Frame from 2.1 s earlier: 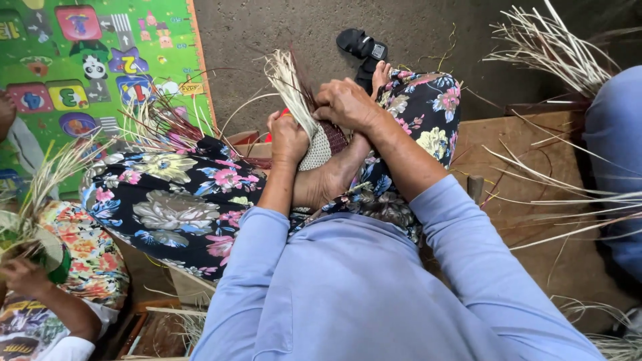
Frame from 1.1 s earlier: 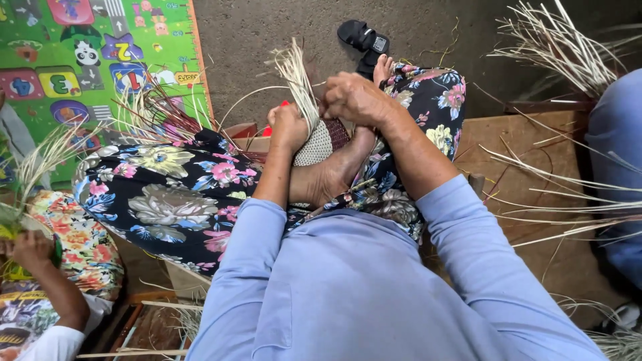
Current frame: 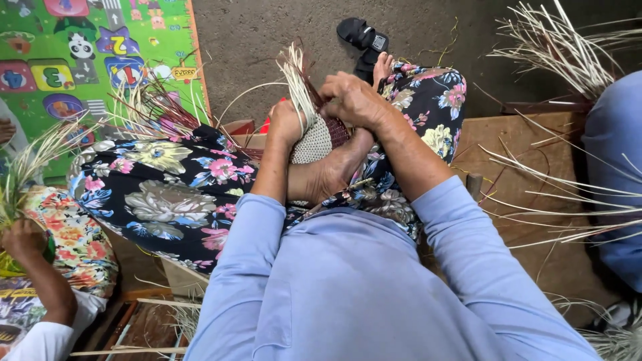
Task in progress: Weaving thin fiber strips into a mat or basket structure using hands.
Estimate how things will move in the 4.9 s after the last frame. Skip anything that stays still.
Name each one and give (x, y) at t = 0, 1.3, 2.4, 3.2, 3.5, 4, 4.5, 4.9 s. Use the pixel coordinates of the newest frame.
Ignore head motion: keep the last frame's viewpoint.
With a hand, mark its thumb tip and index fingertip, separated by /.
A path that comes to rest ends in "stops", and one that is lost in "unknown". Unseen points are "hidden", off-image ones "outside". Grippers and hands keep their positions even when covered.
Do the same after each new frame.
cream and maroon woven piece with loose fiber strips: (315, 133) (318, 136) (318, 133) (318, 134) (315, 134) (309, 145) (303, 150) (302, 147)
left hand: (307, 113)/(306, 114) (305, 123)/(303, 121) (303, 112)/(300, 115) (307, 112)/(303, 119) (306, 113)/(305, 117) (295, 105)/(287, 102) (280, 79)/(274, 82) (248, 61)/(250, 52)
right hand: (322, 114)/(330, 104) (311, 102)/(318, 101) (319, 105)/(322, 104) (318, 104)/(320, 102) (318, 95)/(320, 94) (279, 120)/(286, 74) (315, 149)/(309, 142) (339, 157)/(321, 156)

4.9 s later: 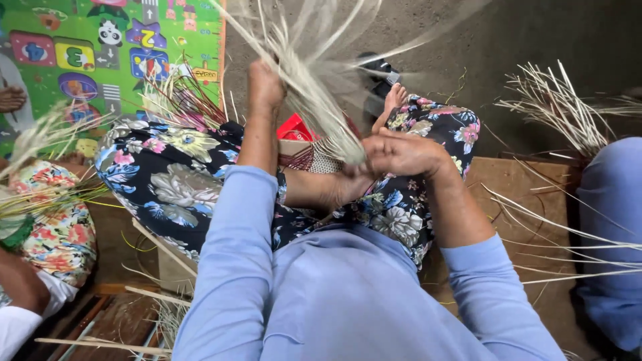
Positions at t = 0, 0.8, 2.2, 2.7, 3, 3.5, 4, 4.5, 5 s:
cream and maroon woven piece with loose fiber strips: (327, 155) (334, 154) (333, 153) (331, 152) (343, 153) (349, 157) (347, 155) (342, 153) (354, 156)
left hand: (287, 70)/(290, 61) (240, 37)/(237, 35) (325, 105)/(324, 105) (325, 103)/(321, 95) (349, 124)/(349, 119) (350, 128)/(348, 124) (351, 128)/(348, 125) (339, 121)/(336, 123) (352, 129)/(347, 123)
right hand: (367, 169)/(350, 166) (416, 227)/(404, 233) (351, 121)/(349, 118) (338, 108)/(329, 94) (344, 104)/(341, 91) (403, 80)/(414, 83) (357, 114)/(355, 115) (344, 109)/(347, 118) (417, 62)/(411, 61)

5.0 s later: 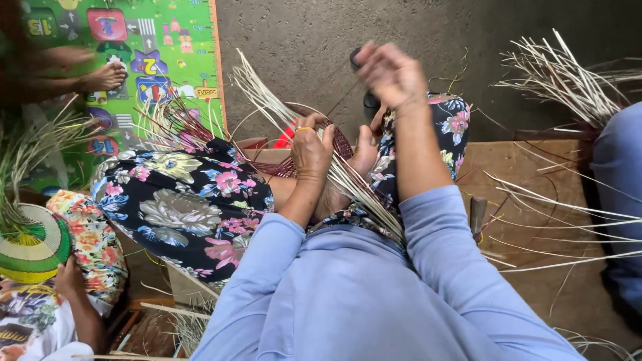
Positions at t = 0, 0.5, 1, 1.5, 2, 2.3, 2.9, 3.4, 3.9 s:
cream and maroon woven piece with loose fiber strips: (335, 155) (329, 154) (333, 156) (332, 160) (330, 155) (334, 156) (328, 152) (327, 172) (314, 153)
left hand: (330, 129)/(323, 123) (322, 123)/(321, 127) (324, 124)/(314, 118) (329, 117)/(324, 119) (314, 118)/(309, 121) (333, 123)/(327, 122) (313, 112)/(306, 117) (294, 118)/(302, 121) (287, 153)/(283, 156)
right hand: (384, 51)/(378, 50) (307, 105)/(310, 116) (331, 92)/(327, 95) (308, 126)/(304, 131) (337, 91)/(330, 95) (379, 50)/(376, 50) (322, 107)/(324, 109) (282, 150)/(280, 149) (324, 112)/(322, 112)

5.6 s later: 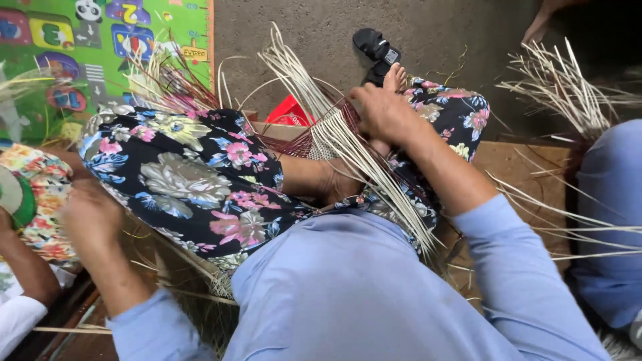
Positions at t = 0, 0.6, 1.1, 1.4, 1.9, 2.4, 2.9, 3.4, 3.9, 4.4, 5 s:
right hand: (357, 113)/(348, 98) (337, 121)/(341, 110) (311, 123)/(318, 118) (316, 126)/(330, 120) (319, 136)/(330, 132) (314, 118)/(329, 114) (318, 125)/(328, 121) (320, 125)/(332, 117) (326, 121)/(336, 117) (318, 125)/(338, 117) (326, 118)/(329, 113)

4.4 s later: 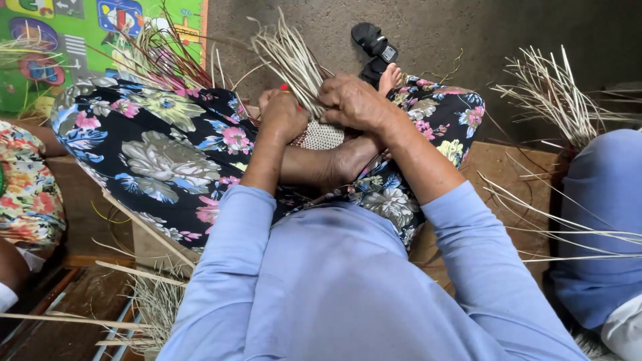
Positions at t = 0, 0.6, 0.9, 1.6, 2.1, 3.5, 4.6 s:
left hand: (296, 114)/(296, 114) (300, 112)/(296, 112) (311, 109)/(302, 116) (307, 107)/(303, 107) (305, 113)/(303, 116) (316, 102)/(308, 109) (320, 99)/(318, 100)
right hand: (316, 115)/(336, 108) (324, 108)/(327, 103) (329, 121)/(332, 112) (326, 98)/(333, 97) (327, 108)/(336, 105) (334, 96)/(343, 96) (332, 92)/(340, 91)

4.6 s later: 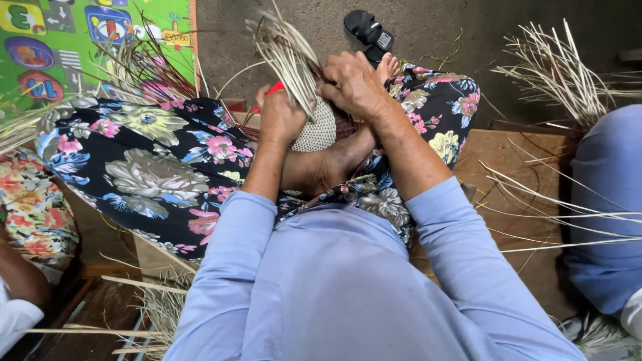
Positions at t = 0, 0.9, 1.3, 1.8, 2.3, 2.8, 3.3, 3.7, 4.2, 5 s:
left hand: (308, 97)/(307, 97) (309, 98)/(309, 97) (311, 97)/(303, 99) (307, 97)/(304, 101) (321, 96)/(304, 111) (308, 98)/(308, 99) (310, 96)/(305, 101) (306, 97)/(303, 88) (312, 100)/(305, 101) (316, 103)/(313, 104)
right hand: (318, 90)/(327, 88) (322, 91)/(332, 92) (323, 103)/(326, 95) (322, 99)/(325, 89) (327, 88)/(333, 84) (324, 89)/(333, 88) (328, 90)/(337, 90) (321, 93)/(330, 92) (327, 91)/(339, 92) (319, 84)/(330, 86)

